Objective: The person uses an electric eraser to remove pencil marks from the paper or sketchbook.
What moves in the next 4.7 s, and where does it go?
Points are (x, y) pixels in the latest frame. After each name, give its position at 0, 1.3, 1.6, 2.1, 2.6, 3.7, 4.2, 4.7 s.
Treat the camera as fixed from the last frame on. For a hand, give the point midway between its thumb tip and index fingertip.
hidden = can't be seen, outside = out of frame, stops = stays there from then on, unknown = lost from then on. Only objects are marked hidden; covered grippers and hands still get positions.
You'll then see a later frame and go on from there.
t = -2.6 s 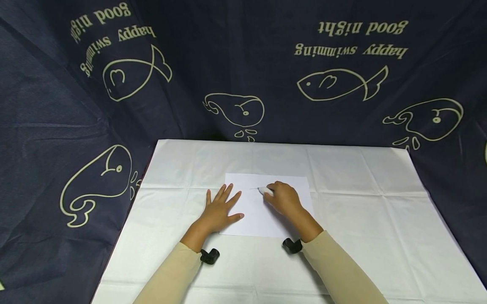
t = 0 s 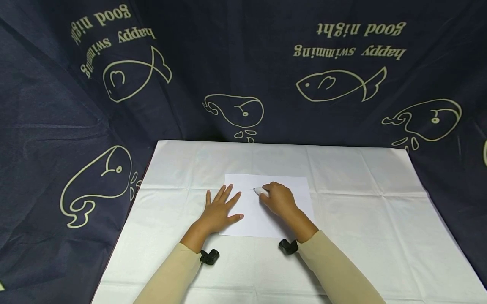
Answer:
white electric eraser: (263, 193) (263, 192) (262, 193) (264, 194) (265, 192) (265, 193) (266, 192) (277, 191)
right hand: (266, 192) (266, 193) (265, 193) (267, 193) (268, 193) (269, 193) (270, 193) (280, 192)

